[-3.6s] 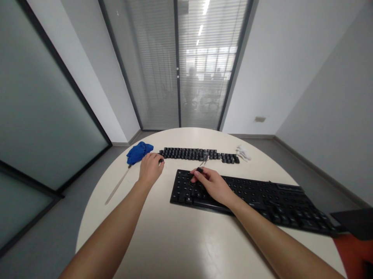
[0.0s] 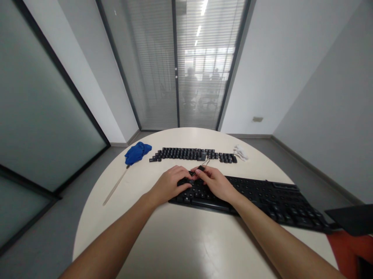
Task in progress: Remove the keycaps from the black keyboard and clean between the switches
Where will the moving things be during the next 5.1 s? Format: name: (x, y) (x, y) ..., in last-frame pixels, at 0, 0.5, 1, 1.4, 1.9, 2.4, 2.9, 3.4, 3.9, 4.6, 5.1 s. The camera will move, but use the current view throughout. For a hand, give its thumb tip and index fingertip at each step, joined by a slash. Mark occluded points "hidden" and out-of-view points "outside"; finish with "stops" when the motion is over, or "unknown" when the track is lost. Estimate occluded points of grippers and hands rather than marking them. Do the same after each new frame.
wire keycap puller with black handle: (201, 168) (201, 167) (202, 167) (201, 168) (201, 168) (201, 169) (205, 169) (203, 170) (198, 180) (204, 171) (205, 167)
black keycap: (191, 181) (192, 175) (170, 157) (163, 155) (161, 159) stops
black keycap: hidden hidden hidden hidden hidden hidden hidden (196, 191) (196, 188) (196, 185) (197, 181)
left hand: (191, 184)/(193, 181) (192, 186)/(194, 182) (171, 159)/(171, 156) (167, 154)/(166, 152) (164, 161)/(164, 158) (163, 161)/(164, 157) (173, 162)/(174, 158) (186, 183)/(189, 177) (187, 181)/(191, 178) (196, 191)/(195, 186) (196, 184)/(198, 178)
right hand: (196, 170)/(191, 172) (196, 169)/(192, 172) (196, 169)/(193, 171) (195, 169)/(193, 174) (196, 170)/(193, 175) (196, 170)/(192, 175) (200, 164)/(196, 173) (198, 170)/(195, 178) (193, 188)/(193, 193) (198, 174)/(196, 182) (199, 169)/(194, 173)

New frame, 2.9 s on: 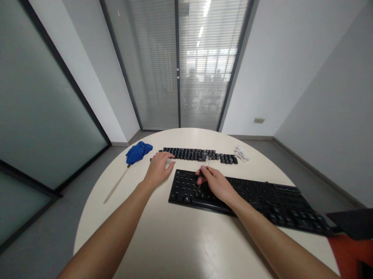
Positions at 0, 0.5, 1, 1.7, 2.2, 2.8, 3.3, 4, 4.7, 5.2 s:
wire keycap puller with black handle: (205, 170) (204, 170) (198, 180) (204, 172) (206, 168) (209, 165) (210, 168) stops
black keycap: hidden (196, 191) (196, 189) (196, 186) (197, 181) (198, 176) (168, 157) stops
left hand: (173, 162)/(174, 158) (186, 183)/(190, 177) (188, 181)/(191, 178) (196, 191)/(196, 186) (196, 184)/(199, 178) (198, 180)/(200, 176) (171, 160)/(172, 157) (170, 159)/(171, 156) stops
right hand: (201, 164)/(197, 174) (199, 170)/(196, 178) (194, 188)/(194, 193) (199, 174)/(197, 182) (200, 170)/(195, 173) (201, 166)/(199, 171) (204, 165)/(201, 172) (204, 166)/(203, 175) stops

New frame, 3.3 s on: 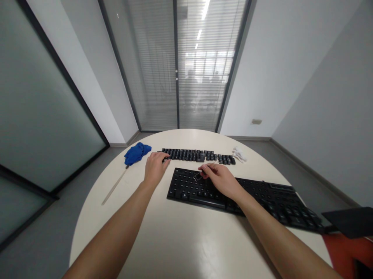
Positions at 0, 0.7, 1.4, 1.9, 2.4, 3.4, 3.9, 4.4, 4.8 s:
wire keycap puller with black handle: (207, 168) (207, 169) (205, 170) (206, 170) (205, 176) (204, 177) (209, 169) (210, 166) (211, 166)
black keycap: hidden hidden hidden hidden hidden (199, 190) (199, 182) (198, 177) (198, 177)
left hand: (170, 160)/(170, 158) (168, 159)/(169, 157) (168, 161)/(168, 158) (167, 160)/(168, 158) (191, 178)/(196, 177) (192, 183)/(197, 183) (199, 188)/(199, 182) (197, 180)/(197, 177) (197, 180)/(201, 176)
right hand: (202, 165)/(198, 172) (202, 166)/(201, 176) (202, 167)/(201, 175) (203, 166)/(202, 175) (198, 182)/(201, 189) (197, 182)/(202, 192) (199, 171)/(200, 182) (202, 166)/(197, 171) (200, 166)/(197, 172)

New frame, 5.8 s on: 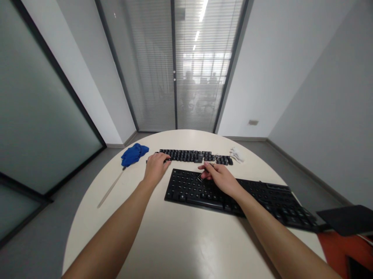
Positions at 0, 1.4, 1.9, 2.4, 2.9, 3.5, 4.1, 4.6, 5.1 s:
wire keycap puller with black handle: (208, 168) (209, 175) (208, 182) (207, 179) (209, 172) (209, 168) (209, 166) (212, 165) (211, 169)
black keycap: hidden (205, 194) (205, 194) (204, 193) (202, 188) (199, 181) (198, 177) (177, 159) (172, 161)
left hand: (170, 162)/(170, 159) (166, 163)/(167, 158) (177, 164)/(180, 160) (196, 192)/(200, 187) (202, 195)/(201, 186) (197, 184)/(198, 178) (200, 185)/(199, 180) (179, 161)/(180, 157) (173, 163)/(173, 161)
right hand: (203, 161)/(198, 170) (201, 180)/(202, 186) (200, 191)/(199, 193) (199, 184)/(208, 194) (200, 174)/(199, 184) (200, 168)/(197, 175) (200, 166)/(197, 173) (204, 163)/(202, 171) (202, 169)/(203, 177)

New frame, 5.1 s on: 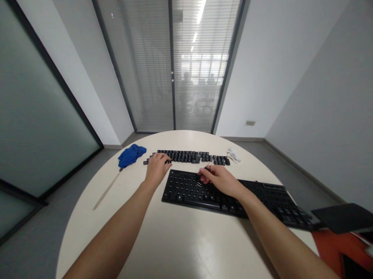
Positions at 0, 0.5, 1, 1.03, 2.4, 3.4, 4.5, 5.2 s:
wire keycap puller with black handle: (207, 169) (209, 176) (208, 180) (208, 181) (211, 179) (210, 166) (213, 165) (209, 166)
black keycap: hidden (206, 196) hidden hidden (206, 193) (197, 176) (183, 163) (171, 163)
left hand: (171, 163)/(171, 161) (170, 164)/(170, 161) (171, 162)/(171, 160) (171, 162)/(172, 159) (200, 193)/(204, 185) (195, 179)/(198, 174) (184, 165)/(186, 162) (173, 164)/(174, 162)
right hand: (199, 170)/(200, 177) (202, 178)/(203, 185) (201, 188)/(207, 197) (201, 189)/(206, 197) (205, 185)/(208, 195) (201, 166)/(197, 172) (206, 161)/(204, 170) (201, 163)/(199, 171)

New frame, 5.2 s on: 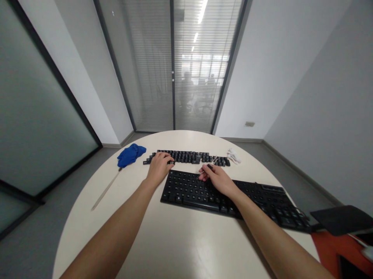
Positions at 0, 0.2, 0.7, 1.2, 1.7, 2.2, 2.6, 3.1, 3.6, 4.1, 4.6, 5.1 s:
wire keycap puller with black handle: (210, 167) (209, 168) (209, 172) (208, 177) (208, 183) (203, 183) (202, 185) (198, 193) (199, 185) (208, 168) stops
black keyboard: (231, 201) (231, 201) (231, 202) (215, 199) (210, 199) stops
black keycap: hidden hidden hidden hidden hidden (194, 202) (194, 202) (194, 200) (195, 199) (195, 180) (195, 176) (196, 176)
left hand: (173, 164)/(174, 162) (172, 164)/(173, 161) (170, 164)/(174, 159) (177, 164)/(183, 162) (180, 185)/(183, 179) (185, 188)/(186, 178) (186, 189)/(186, 178) (185, 188)/(186, 178) (186, 188)/(187, 179) (191, 182)/(191, 174) (194, 179)/(196, 177) (194, 178)/(197, 175)
right hand: (202, 164)/(199, 172) (202, 167)/(200, 173) (202, 185)/(201, 187) (197, 192)/(188, 188) (192, 184)/(192, 189) (188, 192)/(196, 191) (193, 183)/(199, 187) (187, 203)/(190, 203) (192, 191)/(196, 199) (199, 169)/(198, 177) (200, 166)/(194, 171) (200, 166)/(195, 170)

